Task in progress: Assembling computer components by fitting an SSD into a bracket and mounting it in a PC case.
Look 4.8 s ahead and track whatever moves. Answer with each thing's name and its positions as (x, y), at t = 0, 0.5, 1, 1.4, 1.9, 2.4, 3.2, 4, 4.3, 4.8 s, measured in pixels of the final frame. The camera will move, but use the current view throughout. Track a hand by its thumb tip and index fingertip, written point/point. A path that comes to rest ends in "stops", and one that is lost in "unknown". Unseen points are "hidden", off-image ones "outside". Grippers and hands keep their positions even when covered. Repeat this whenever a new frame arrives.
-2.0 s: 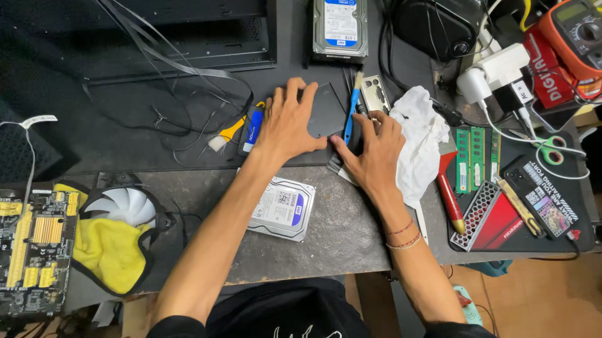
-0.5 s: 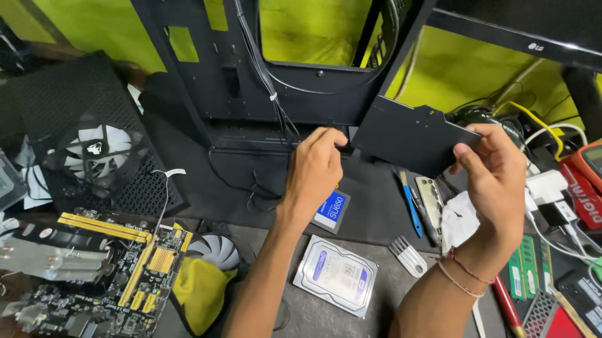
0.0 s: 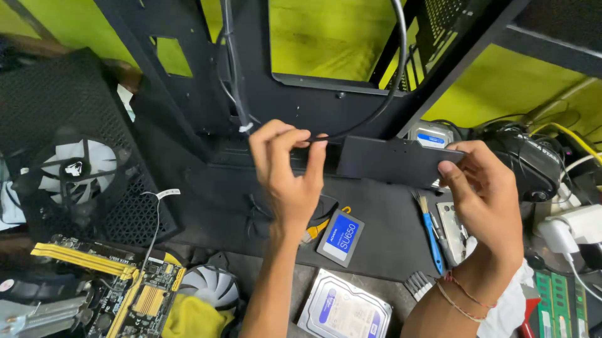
black metal SSD bracket plate: (397, 160) (347, 125) (335, 128) (343, 126) (334, 123) (335, 122) (342, 115) (337, 114) stops
thick black looped cable: (334, 136) (296, 142) (314, 131) (337, 142) (340, 130) stops
left hand: (315, 138)/(308, 135) (263, 125)/(245, 159) (288, 125)/(287, 126) (288, 126)/(286, 123) (281, 123)/(276, 118) (283, 121)/(281, 115) (302, 126)/(302, 103) (333, 128)/(316, 98) (321, 132)/(323, 105) (318, 126)/(336, 108)
right hand: (443, 163)/(444, 159) (395, 131)/(401, 128) (383, 130)/(391, 114) (383, 124)/(401, 112) (381, 125)/(392, 109) (386, 129)/(389, 111) (359, 147)/(395, 103) (369, 143)/(388, 102) (377, 142)/(385, 109) (381, 142)/(385, 103)

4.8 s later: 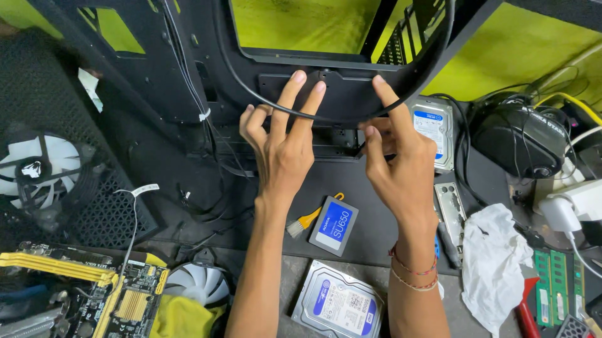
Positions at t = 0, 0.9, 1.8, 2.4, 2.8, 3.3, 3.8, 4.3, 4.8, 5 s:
black metal SSD bracket plate: (322, 96) (324, 101) (326, 106) (324, 123) (316, 140) (456, 227) outside outside outside outside
left hand: (301, 111)/(321, 89) (333, 129)/(321, 99) (351, 140)/(336, 115) (349, 134)/(334, 137) (348, 162)/(349, 169) (439, 193)/(438, 200) (524, 336)/(531, 297) outside outside outside
right hand: (374, 127)/(377, 81) (350, 148)/(364, 90) (358, 152)/(349, 141) (365, 145)/(388, 142) (361, 156)/(374, 166) (492, 233)/(484, 235) outside (408, 329)/(400, 333) outside outside

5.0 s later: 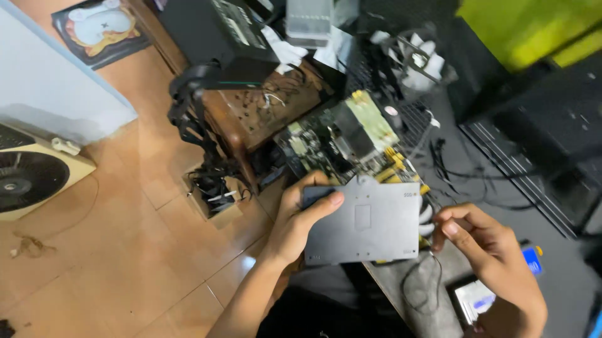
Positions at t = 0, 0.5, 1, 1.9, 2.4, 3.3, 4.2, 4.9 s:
black metal SSD bracket plate: (362, 222) (304, 184) (301, 159) (302, 159) (320, 171) (367, 215) (313, 159) (311, 161)
small black screw: hidden hidden hidden (286, 75) (327, 69) (397, 154) hidden hidden
small black screw: hidden hidden hidden hidden hidden hidden (283, 96) (295, 67)
left hand: (339, 195)/(323, 206) (267, 171)/(272, 181) (265, 156)/(270, 171) (266, 155)/(270, 174) (278, 165)/(279, 181) (326, 203)/(324, 217) (277, 153)/(280, 172) (273, 155)/(274, 174)
right hand: (449, 225)/(436, 221) (404, 88)/(403, 99) (298, 80)/(288, 81) (291, 79)/(286, 79) (334, 74)/(322, 70) (411, 155)/(402, 151) (291, 99)/(281, 96) (297, 67)/(292, 70)

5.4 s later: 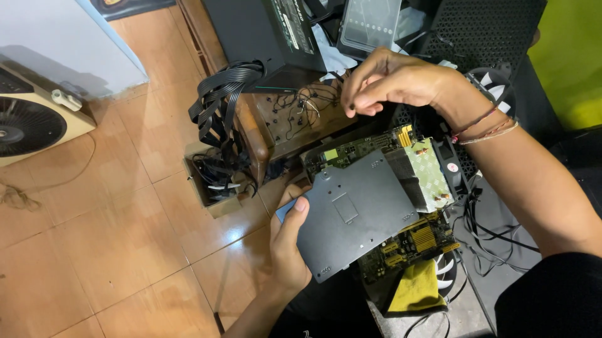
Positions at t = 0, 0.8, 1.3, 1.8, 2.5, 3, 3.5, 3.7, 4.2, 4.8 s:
black metal SSD bracket plate: (350, 213) (348, 213) (345, 211) (343, 205) (344, 210) (341, 211) (340, 209) (339, 208) (338, 211) (341, 214)
right hand: (358, 105)/(349, 110) (340, 109)/(330, 106) (330, 103)/(324, 99) (324, 98)/(316, 95) (347, 93)/(355, 108) (350, 116)/(347, 108) (346, 115)/(338, 109) (344, 112)/(337, 107) (354, 98)/(343, 95) (352, 116)/(342, 108)

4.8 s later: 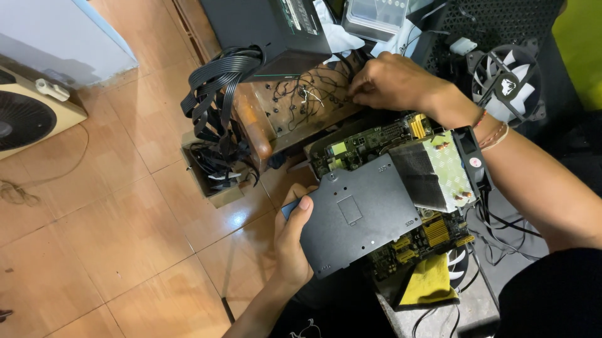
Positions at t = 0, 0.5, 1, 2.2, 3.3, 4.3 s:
black metal SSD bracket plate: (353, 214) (349, 211) (348, 211) (347, 208) (425, 289) outside
left hand: (308, 198)/(301, 219) (305, 197)/(297, 218) (303, 195)/(296, 216) (303, 194)/(297, 214) (374, 264)/(374, 270) outside
right hand: (360, 102)/(349, 94) (359, 100)/(346, 99) (348, 101)/(337, 95) (338, 104)/(338, 105) (503, 120)/(510, 123) outside

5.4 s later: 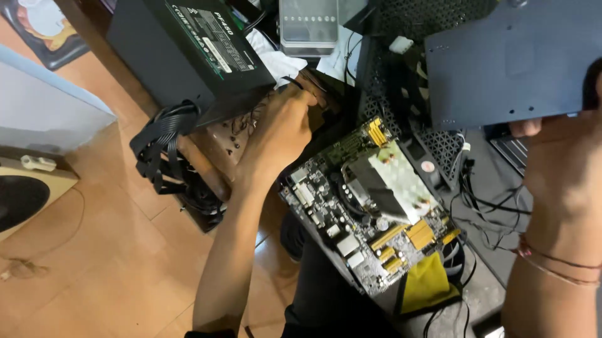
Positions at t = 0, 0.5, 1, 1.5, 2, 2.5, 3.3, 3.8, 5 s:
black metal SSD bracket plate: (517, 64) (453, 52) (440, 57) (430, 63) (438, 68) (432, 66) (440, 62) (405, 66) (544, 209)
left hand: (295, 131)/(315, 106) (284, 114)/(308, 82) (287, 111)/(317, 78) (291, 107)/(308, 80) (288, 109)/(313, 77) (307, 98)/(301, 84) (295, 110)/(297, 91) (269, 127)/(285, 103) (378, 274)/(384, 257)
right hand: outside/(549, 70) (499, 6)/(506, 53) (474, 17)/(496, 61) (470, 26)/(468, 15) (488, 33)/(484, 37) (482, 27)/(474, 50) (484, 37)/(489, 67) (436, 56)/(436, 56) (586, 240)/outside

